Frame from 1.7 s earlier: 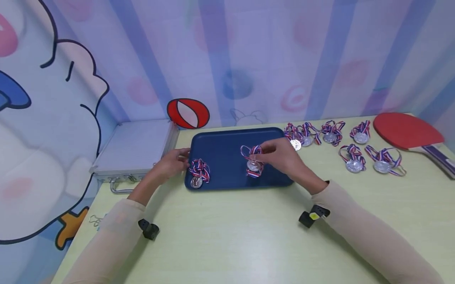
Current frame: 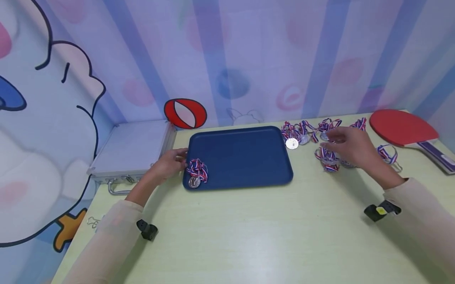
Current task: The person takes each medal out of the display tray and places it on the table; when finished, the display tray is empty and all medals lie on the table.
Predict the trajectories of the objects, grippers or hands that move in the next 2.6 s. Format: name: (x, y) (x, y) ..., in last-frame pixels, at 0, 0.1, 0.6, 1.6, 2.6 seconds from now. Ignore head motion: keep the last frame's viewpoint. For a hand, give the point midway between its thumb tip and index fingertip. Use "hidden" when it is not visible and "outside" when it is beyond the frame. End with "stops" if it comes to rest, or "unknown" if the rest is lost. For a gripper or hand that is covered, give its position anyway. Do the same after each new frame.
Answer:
right hand: (313, 141) (302, 141) (226, 163) (198, 175) unknown

